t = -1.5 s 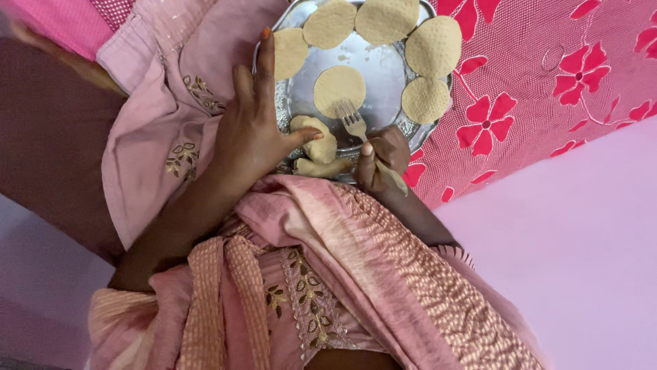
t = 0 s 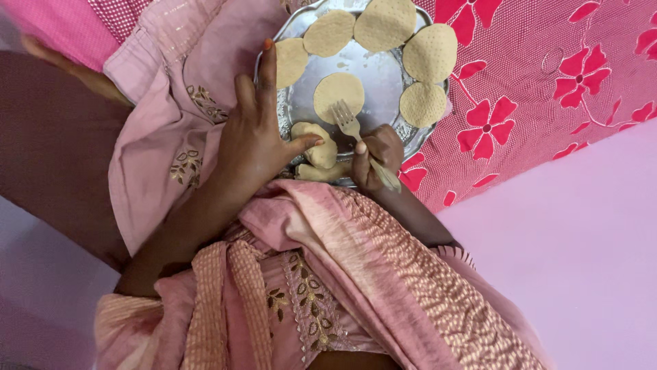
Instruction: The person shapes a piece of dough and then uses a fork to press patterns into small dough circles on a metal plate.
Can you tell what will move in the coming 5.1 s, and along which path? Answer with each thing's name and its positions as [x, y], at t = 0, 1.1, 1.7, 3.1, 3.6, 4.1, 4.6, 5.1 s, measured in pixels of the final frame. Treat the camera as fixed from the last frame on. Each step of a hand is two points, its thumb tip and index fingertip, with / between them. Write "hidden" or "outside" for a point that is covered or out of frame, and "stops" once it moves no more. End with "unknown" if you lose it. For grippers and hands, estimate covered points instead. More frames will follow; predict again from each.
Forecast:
metal fork: [360, 142] [363, 140] [354, 134] [355, 132] [356, 132] [361, 129] [362, 129] [365, 126]
right hand: [357, 138]/[361, 139] [360, 140]/[362, 143] [347, 133]/[355, 136] [353, 130]/[356, 136] [353, 135]/[354, 139] [355, 131]/[354, 136] [355, 128]/[348, 133] [364, 126]/[362, 126]

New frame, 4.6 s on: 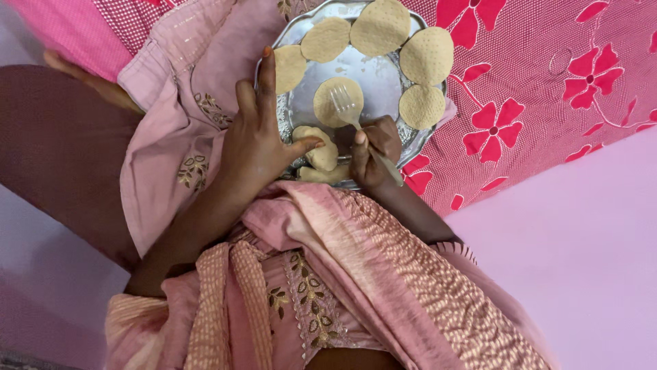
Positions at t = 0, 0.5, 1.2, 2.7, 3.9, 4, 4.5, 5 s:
right hand: [354, 130]/[348, 135] [363, 127]/[361, 127] [370, 121]/[368, 121] [364, 126]/[363, 129] [361, 125]/[361, 132] [359, 125]/[361, 130] [358, 124]/[360, 129] [352, 130]/[359, 134]

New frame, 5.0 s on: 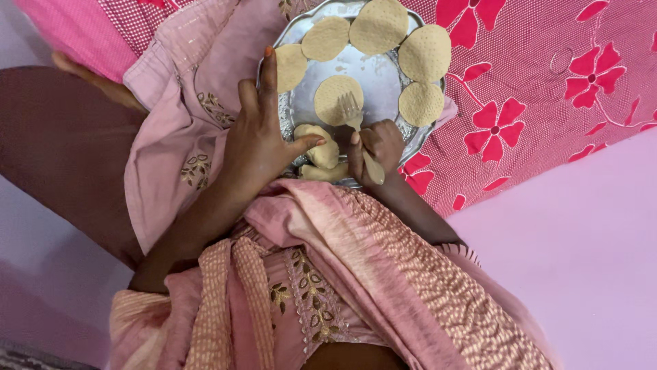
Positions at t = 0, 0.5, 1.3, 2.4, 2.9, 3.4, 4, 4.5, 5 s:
metal fork: [358, 132] [365, 133] [369, 132] [375, 136] [376, 136] [379, 140] [378, 137] stops
right hand: [354, 131]/[361, 134] [363, 131]/[367, 136] [364, 131]/[367, 135] [376, 135]/[378, 138] [376, 135]/[378, 135] [381, 136]/[382, 141] [379, 135]/[381, 139] [383, 134]/[383, 137] [383, 131]/[383, 135]

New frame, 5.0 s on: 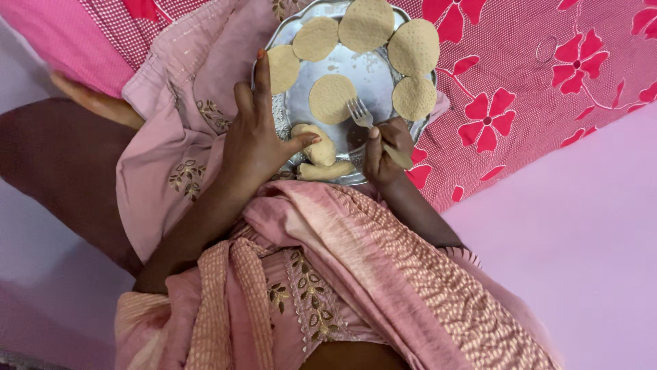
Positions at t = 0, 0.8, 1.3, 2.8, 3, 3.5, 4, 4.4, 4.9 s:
right hand: [376, 128]/[377, 132] [376, 123]/[376, 126] [379, 120]/[379, 122] [367, 119]/[371, 123] stops

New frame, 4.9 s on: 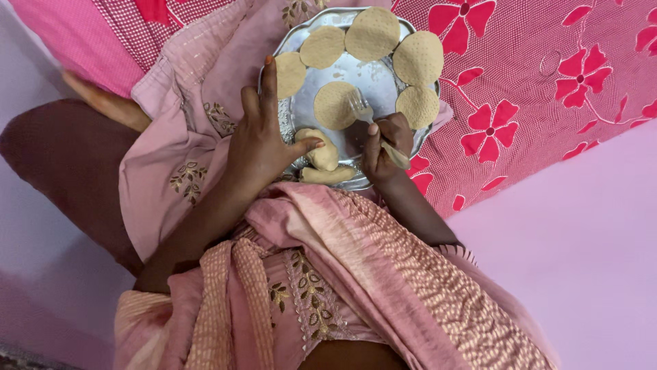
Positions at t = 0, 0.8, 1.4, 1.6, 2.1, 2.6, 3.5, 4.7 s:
metal fork: [374, 126] [369, 122] [375, 127] [375, 125] [428, 130] [490, 150] [470, 262] [470, 262]
round metal plate: [349, 100] [347, 102] [350, 103] [351, 100] [353, 101] [366, 99] [392, 147] [392, 161]
flat dough circle: [337, 106] [337, 106] [337, 106] [337, 106] [337, 106] [337, 106] [337, 106] [358, 92]
left hand: [320, 149]/[263, 59] [319, 149]/[262, 61] [319, 150]/[262, 62] [321, 149]/[263, 59] [319, 149]/[261, 59] [303, 123]/[290, 90] [303, 132]/[299, 116] [298, 132]/[294, 111]
right hand: [375, 125]/[377, 127] [369, 119]/[371, 121] [374, 123]/[375, 123] [373, 120]/[374, 120] [426, 128]/[424, 127] [472, 135]/[448, 128] [402, 135]/[409, 136] [375, 93]/[378, 80]

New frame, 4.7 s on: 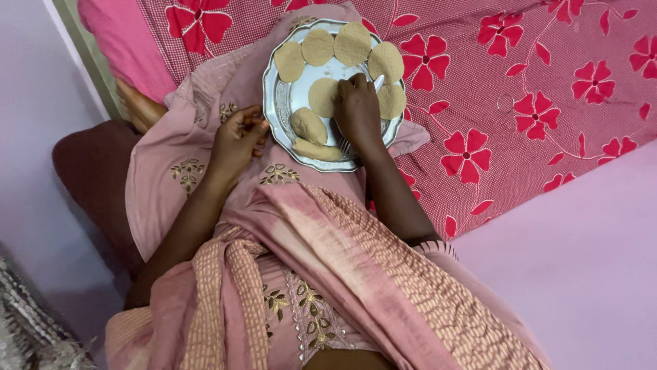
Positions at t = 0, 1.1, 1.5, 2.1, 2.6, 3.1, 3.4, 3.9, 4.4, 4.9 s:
flat dough circle: [323, 97] [326, 101] [328, 102] [349, 118] [350, 145] [356, 140] [360, 151] [356, 155] [372, 141] [368, 139]
left hand: [267, 123]/[264, 109] [269, 129]/[264, 114] [268, 127]/[264, 113] [268, 131]/[249, 98] [346, 159]/[342, 115] [338, 148]/[340, 121] [338, 158]/[357, 132] [341, 158]/[343, 147] [335, 149]/[338, 133] [334, 148]/[336, 133]
right hand: [338, 96]/[340, 85] [338, 89]/[343, 89] [332, 97]/[335, 93] [356, 117]/[353, 96] [359, 150]/[360, 113] [365, 154]/[369, 125] [374, 155]/[374, 150] [364, 159]/[369, 143] [383, 136]/[389, 125] [375, 141]/[379, 124]

